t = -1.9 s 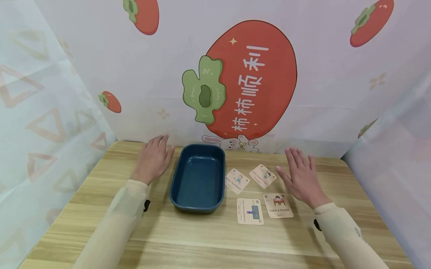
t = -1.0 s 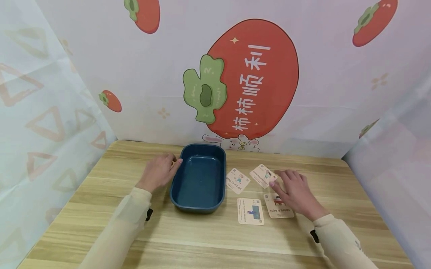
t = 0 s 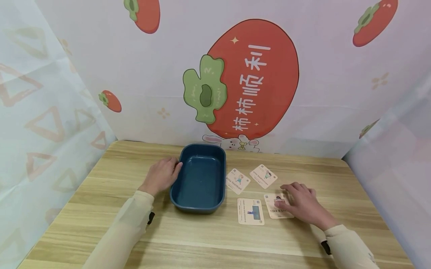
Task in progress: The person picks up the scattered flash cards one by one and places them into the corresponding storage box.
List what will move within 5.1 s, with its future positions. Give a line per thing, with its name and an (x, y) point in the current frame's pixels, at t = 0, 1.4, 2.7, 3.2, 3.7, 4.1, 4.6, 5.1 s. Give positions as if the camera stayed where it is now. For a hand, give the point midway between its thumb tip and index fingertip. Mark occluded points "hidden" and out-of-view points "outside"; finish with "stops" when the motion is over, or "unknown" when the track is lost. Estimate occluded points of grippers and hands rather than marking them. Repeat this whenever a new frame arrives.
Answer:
right hand: (279, 197) (287, 210) (284, 209) (288, 205) (291, 205) stops

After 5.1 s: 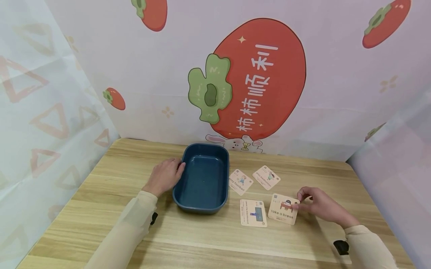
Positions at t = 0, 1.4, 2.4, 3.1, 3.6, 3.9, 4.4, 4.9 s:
"take a break" flash card with red desk picture: (284, 209) (276, 192) (259, 175) (241, 173) (231, 173) (224, 173) (214, 179) (212, 189)
right hand: (297, 206) (290, 195) (270, 182) (255, 176) (244, 175) (235, 175) (225, 180) (221, 188)

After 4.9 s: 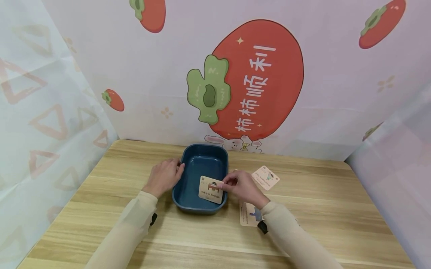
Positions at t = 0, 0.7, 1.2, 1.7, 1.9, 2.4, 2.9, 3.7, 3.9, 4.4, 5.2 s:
right hand: (220, 188) (218, 186) (223, 186) (240, 189) (246, 191) (254, 199) (260, 207) (261, 214) (261, 215) (262, 214) (266, 211)

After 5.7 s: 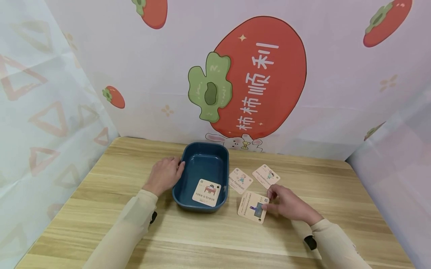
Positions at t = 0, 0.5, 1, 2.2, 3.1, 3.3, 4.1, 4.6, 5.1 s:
flash card with blackboard picture: (253, 207) (253, 201) (253, 191) (240, 172) (225, 174) (222, 174) (216, 183) (214, 181) (205, 187)
right hand: (267, 205) (267, 202) (266, 194) (253, 177) (236, 177) (233, 178) (225, 183) (222, 181) (222, 179)

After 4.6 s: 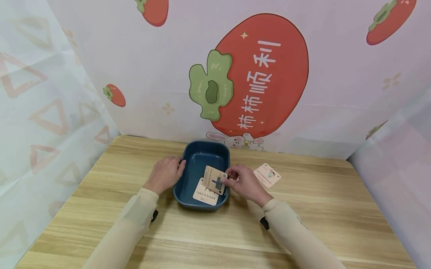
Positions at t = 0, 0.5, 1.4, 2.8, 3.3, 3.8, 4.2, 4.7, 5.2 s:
flash card with blackboard picture: (215, 180) (205, 185) stops
right hand: (223, 180) (222, 177) (235, 177) (244, 184) (246, 185) (249, 185) (252, 184) (256, 183) (257, 183)

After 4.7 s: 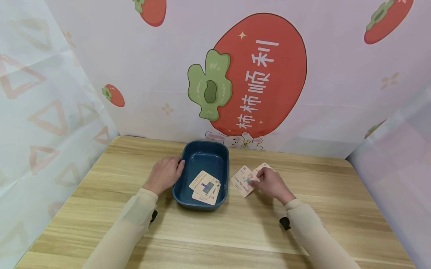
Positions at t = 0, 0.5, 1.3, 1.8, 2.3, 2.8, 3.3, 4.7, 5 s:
"play football" flash card with child picture: (244, 181) (246, 181) (248, 175) (243, 169) (231, 168) (222, 172) (214, 176) (205, 192) (205, 192)
right hand: (255, 182) (256, 183) (259, 178) (254, 173) (242, 172) (232, 175) (224, 179) (223, 183) (229, 181)

